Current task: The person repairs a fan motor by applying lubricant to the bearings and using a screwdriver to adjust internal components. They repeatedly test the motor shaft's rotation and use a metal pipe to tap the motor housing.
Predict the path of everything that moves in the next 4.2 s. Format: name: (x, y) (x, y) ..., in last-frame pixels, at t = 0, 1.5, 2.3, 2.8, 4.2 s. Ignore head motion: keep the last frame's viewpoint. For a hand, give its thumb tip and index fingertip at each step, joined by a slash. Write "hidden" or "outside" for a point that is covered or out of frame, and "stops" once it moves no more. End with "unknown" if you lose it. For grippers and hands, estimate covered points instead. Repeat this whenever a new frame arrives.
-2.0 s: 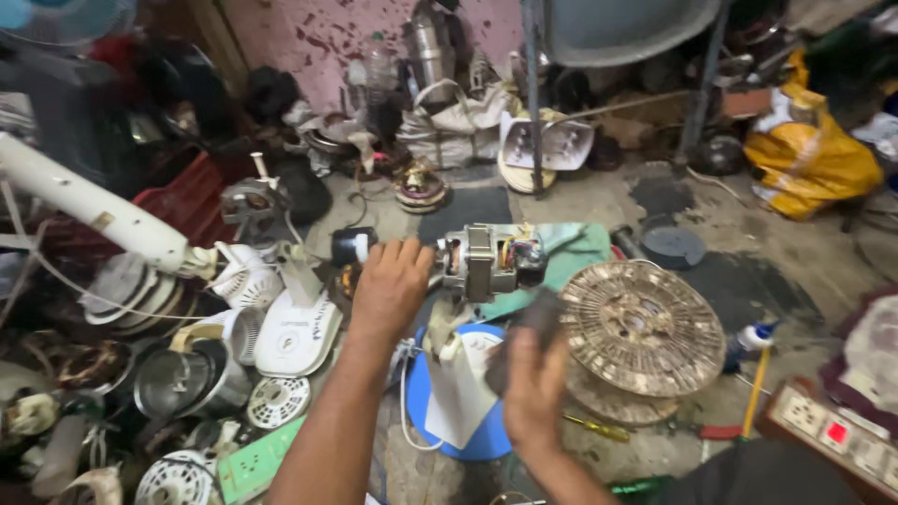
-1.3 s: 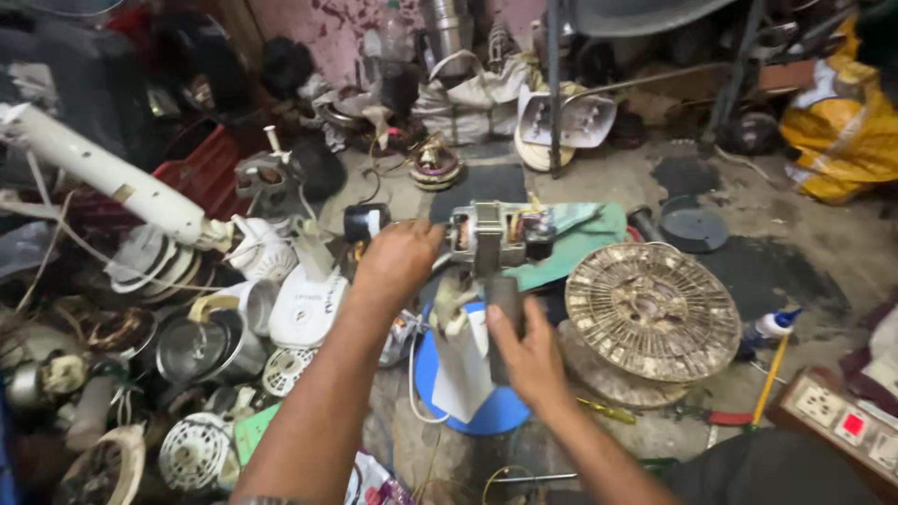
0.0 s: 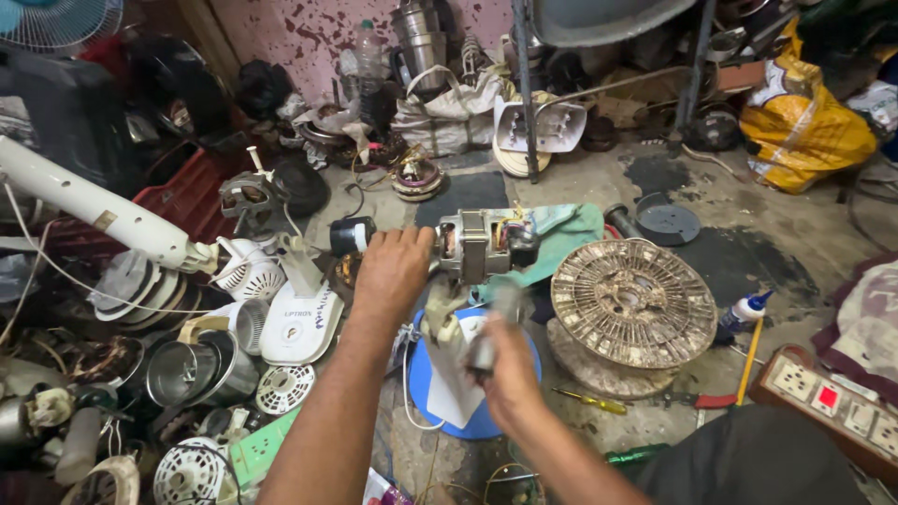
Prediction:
short dark metal pipe: (492, 331) (514, 313) (470, 323) (477, 326) (545, 314)
right hand: (489, 321)/(482, 329) (498, 323)/(498, 312) (457, 361)/(466, 329) (480, 349)/(484, 326) (543, 313)/(529, 322)

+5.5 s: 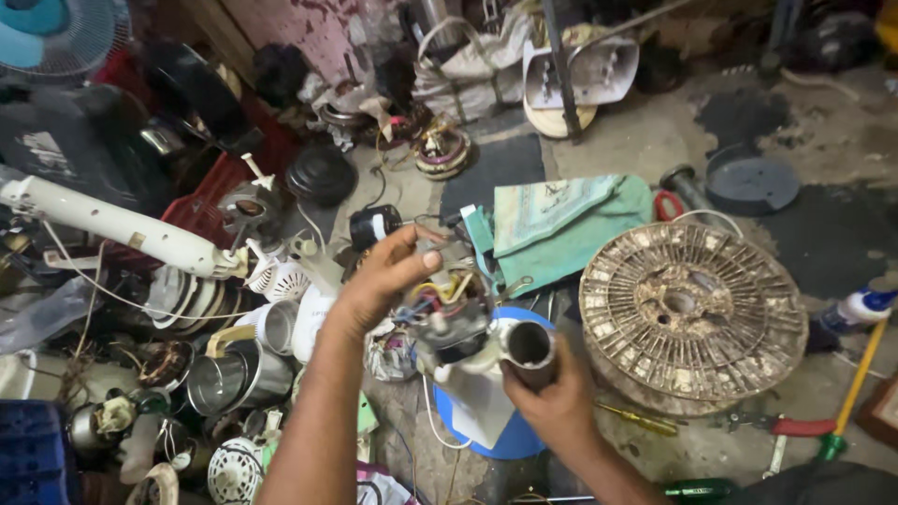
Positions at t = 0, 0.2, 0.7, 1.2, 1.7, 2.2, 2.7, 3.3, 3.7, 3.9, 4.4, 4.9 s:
fan motor with shaft and wires: (446, 297) (431, 309) (419, 302) (447, 309) (462, 301) (451, 294) (452, 305) stops
short dark metal pipe: (530, 353) (514, 349) (510, 336) (584, 473) (551, 497) stops
small yellow screwdriver: (641, 419) (641, 419) (641, 419) (621, 403) (598, 384) (572, 362) (529, 357) (518, 365) (519, 365) (520, 354) (515, 342) (516, 346)
left hand: (429, 261)/(439, 245) (422, 268)/(443, 251) (419, 267)/(435, 249) (427, 266)/(437, 261) (413, 259)/(403, 255) (467, 358)/(396, 259) (446, 347)/(401, 263) stops
right hand: (507, 369)/(528, 340) (502, 362)/(522, 330) (507, 339)/(530, 305) (595, 496)/(594, 447) (615, 450)/(617, 438) (586, 388)/(580, 363) (537, 376)/(528, 345) (523, 381)/(516, 354) (525, 387)/(515, 358) (534, 370)/(525, 351) (511, 353)/(530, 352) (510, 357)/(531, 369)

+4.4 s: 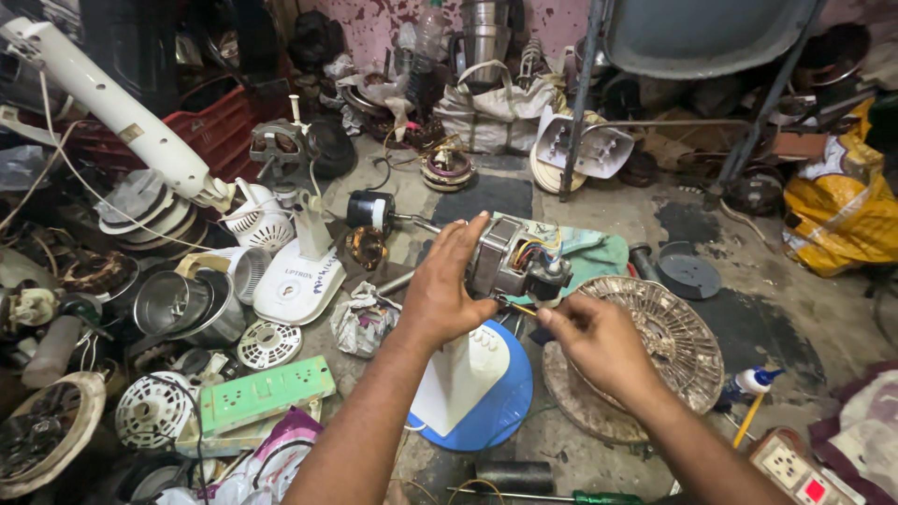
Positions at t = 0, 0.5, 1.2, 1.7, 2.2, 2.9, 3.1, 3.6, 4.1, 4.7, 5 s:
right hand: (540, 321)/(552, 327) (531, 328)/(542, 345) (554, 317)/(565, 344) (555, 333)/(568, 344) (548, 338)/(566, 340) (552, 337)/(565, 338) (551, 330)/(567, 323) (558, 327)/(569, 347) (552, 318)/(556, 349) (559, 328)/(571, 330) (554, 335)/(567, 344)

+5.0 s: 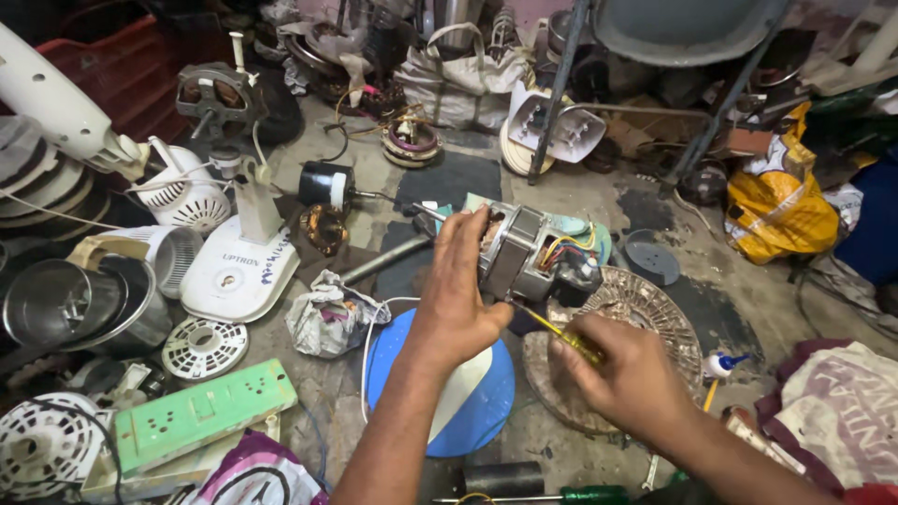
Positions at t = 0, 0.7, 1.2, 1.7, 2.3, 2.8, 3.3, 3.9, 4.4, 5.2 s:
fan motor with shaft and wires: (530, 257) (532, 255) (527, 252) (529, 253) (527, 254) (526, 254) (524, 256) (530, 257) (498, 246) (472, 255)
small yellow screwdriver: (567, 337) (554, 325) (556, 330) (553, 323) (555, 335) (554, 337) (553, 341) (557, 341) (611, 235) (576, 253)
left hand: (503, 301)/(480, 205) (503, 301)/(479, 203) (501, 300)/(475, 204) (502, 301)/(477, 204) (503, 301)/(478, 201) (502, 299)/(479, 201) (502, 299)/(479, 202) (503, 301)/(482, 204) (386, 201)/(402, 192) (387, 190)/(407, 196)
right hand: (570, 341)/(579, 349) (567, 319)/(575, 338) (557, 339)/(574, 345) (556, 337)/(557, 357) (561, 328)/(558, 351) (563, 328)/(558, 351) (555, 330)/(548, 362) (563, 331)/(556, 370) (624, 267)/(609, 261) (575, 264)/(564, 242)

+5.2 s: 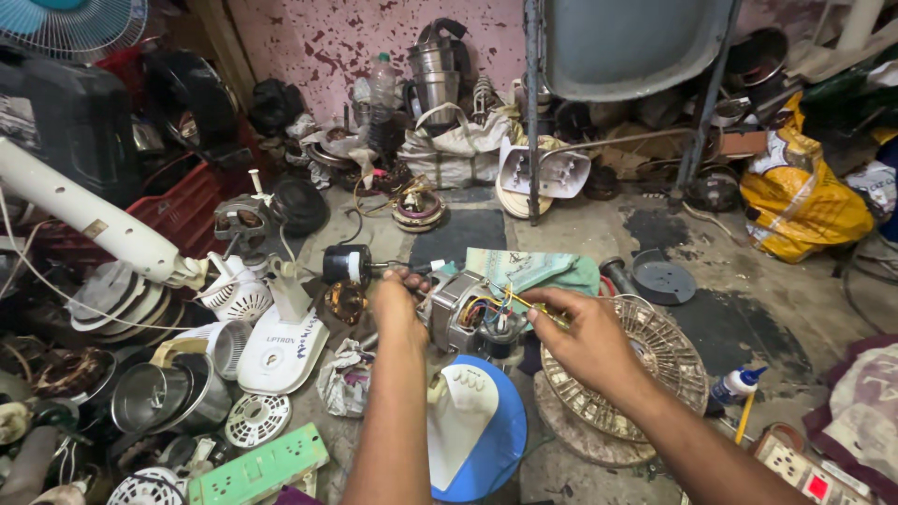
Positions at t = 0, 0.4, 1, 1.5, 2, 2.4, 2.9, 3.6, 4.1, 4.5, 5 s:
fan motor with shaft and wires: (470, 314) (470, 315) (480, 321) (486, 327) (486, 327) (484, 322) (484, 327) (484, 326) (486, 323) (483, 325) (489, 319)
small yellow screwdriver: (533, 307) (516, 294) (536, 308) (529, 311) (524, 301) (520, 301) (518, 304) (525, 303) (520, 297) (510, 303) (528, 298)
left hand: (389, 270)/(406, 273) (388, 269)/(406, 273) (395, 274)/(414, 277) (404, 275)/(421, 281) (402, 276)/(420, 281) (400, 273)/(418, 278) (406, 272)/(423, 277) (401, 273)/(419, 278) (400, 273)/(417, 277) (400, 271)/(419, 277) (392, 274)/(412, 273)
right hand: (533, 317)/(524, 299) (538, 316)/(529, 296) (534, 303)/(528, 310) (533, 311)/(537, 312) (537, 317)/(533, 318) (530, 313)/(533, 306) (537, 320)/(525, 300) (537, 304)/(526, 300) (531, 306)/(524, 305) (525, 324)/(519, 306) (545, 314)/(543, 299)

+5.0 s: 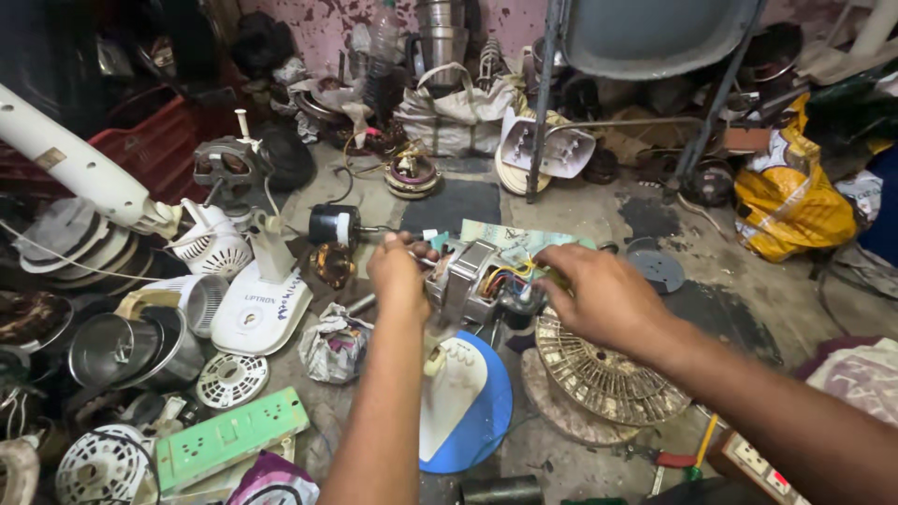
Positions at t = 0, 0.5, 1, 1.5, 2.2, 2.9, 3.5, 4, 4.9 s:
fan motor with shaft and wires: (485, 286) (488, 261) (478, 273) (471, 264) (451, 285) (452, 288) (421, 313) (435, 291) (393, 323)
short dark metal pipe: (500, 492) (500, 492) (510, 469) (517, 340) (594, 317) (556, 281) (554, 309) (598, 319) (527, 316)
small yellow screwdriver: (530, 267) (562, 438) (586, 443) stops
left hand: (386, 234)/(407, 234) (381, 242)/(399, 243) (365, 254)/(381, 244) (363, 245)/(379, 235) (370, 229)/(382, 233) (377, 224)/(392, 224) (409, 215)/(429, 225) (403, 213)/(421, 219) (387, 234)/(397, 238)
right hand: (548, 284)/(547, 268) (557, 455)/(558, 433) (513, 488)/(515, 445) (489, 367)/(513, 340) (547, 333)/(563, 325) (514, 312)/(533, 293) (506, 319)/(528, 300) (526, 315)/(541, 304) (506, 341)/(527, 314)

